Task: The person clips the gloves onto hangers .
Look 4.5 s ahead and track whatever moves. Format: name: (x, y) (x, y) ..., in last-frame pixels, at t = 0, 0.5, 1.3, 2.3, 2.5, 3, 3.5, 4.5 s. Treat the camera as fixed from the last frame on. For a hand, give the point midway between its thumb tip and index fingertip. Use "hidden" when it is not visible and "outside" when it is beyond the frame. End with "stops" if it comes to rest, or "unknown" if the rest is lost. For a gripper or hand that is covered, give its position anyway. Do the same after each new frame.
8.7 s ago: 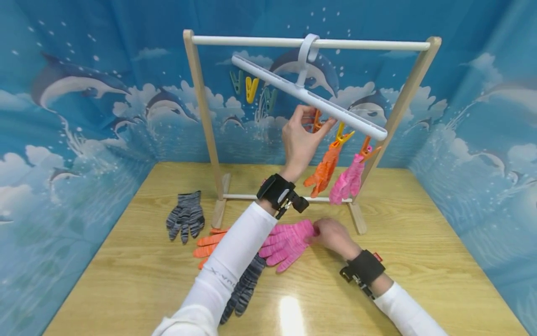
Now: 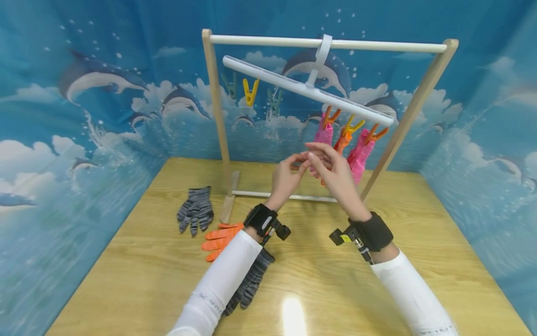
orange glove: (223, 239) (223, 239) (223, 239) (241, 238) (241, 238) (243, 236) (244, 228) (252, 210)
left hand: (307, 160) (285, 160) (257, 182) (259, 227) (258, 228) (261, 226) (262, 211) (260, 186)
right hand: (306, 151) (289, 110) (277, 103) (279, 109) (281, 109) (288, 110) stops

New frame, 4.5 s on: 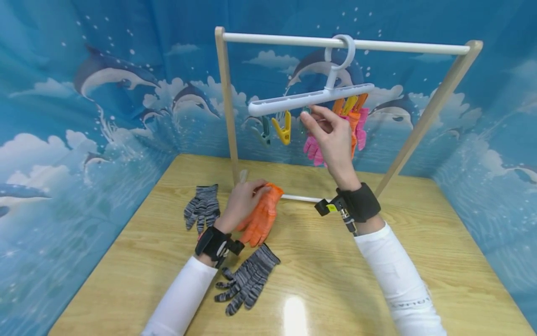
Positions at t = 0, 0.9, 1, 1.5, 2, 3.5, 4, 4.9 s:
orange glove: (262, 214) (281, 186) (284, 183) (290, 176) (294, 169) (294, 166) (297, 165) (302, 162)
left hand: (269, 186) (278, 160) (279, 156) (287, 148) (288, 142) (283, 136) (288, 137) (294, 145)

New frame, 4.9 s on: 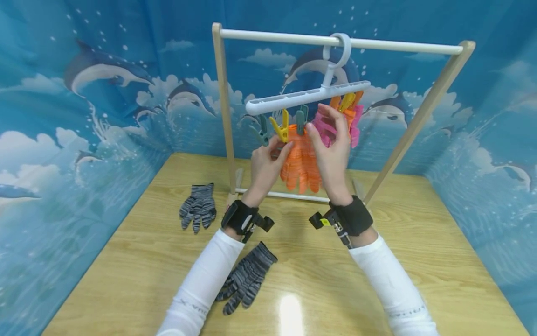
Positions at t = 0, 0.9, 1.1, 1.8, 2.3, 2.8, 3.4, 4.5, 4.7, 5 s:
gray striped glove: (248, 275) (248, 275) (248, 275) (248, 275) (248, 275) (250, 280) (253, 276) (264, 250) (265, 243) (268, 231)
left hand: (291, 143) (287, 148) (286, 154) (271, 199) (265, 242) (263, 253) (265, 247) (267, 218) (267, 214) (268, 203)
right hand: (311, 116) (275, 119) (276, 119) (282, 120) (284, 123) (286, 125) stops

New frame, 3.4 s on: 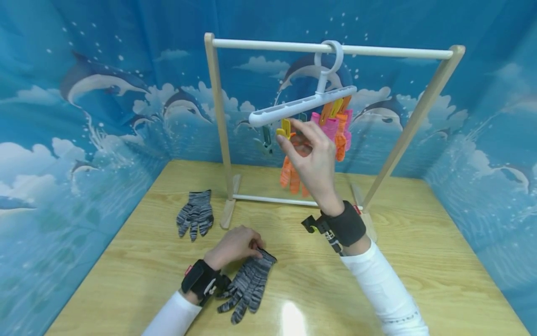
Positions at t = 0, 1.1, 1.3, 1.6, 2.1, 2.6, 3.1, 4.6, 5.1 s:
gray striped glove: (250, 282) (260, 255) (261, 249) (264, 237) (269, 216) (275, 199) (283, 189) (283, 179) (283, 178)
left hand: (262, 253) (264, 224) (264, 219) (264, 208) (266, 194) (269, 175) (275, 161) (273, 146) (273, 146)

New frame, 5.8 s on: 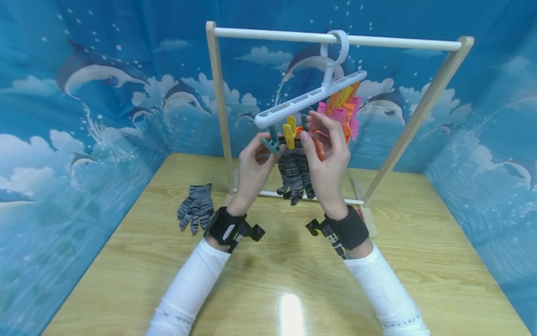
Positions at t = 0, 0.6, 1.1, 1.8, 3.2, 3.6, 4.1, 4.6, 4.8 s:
gray striped glove: (196, 207) (196, 207) (196, 207) (196, 207) (202, 205) (201, 213) (198, 229) (199, 243) (201, 250)
left hand: (281, 142) (280, 144) (276, 150) (240, 163) (207, 203) (206, 210) (206, 225) (208, 238) (213, 244)
right hand: (303, 125) (272, 136) (267, 135) (271, 137) stops

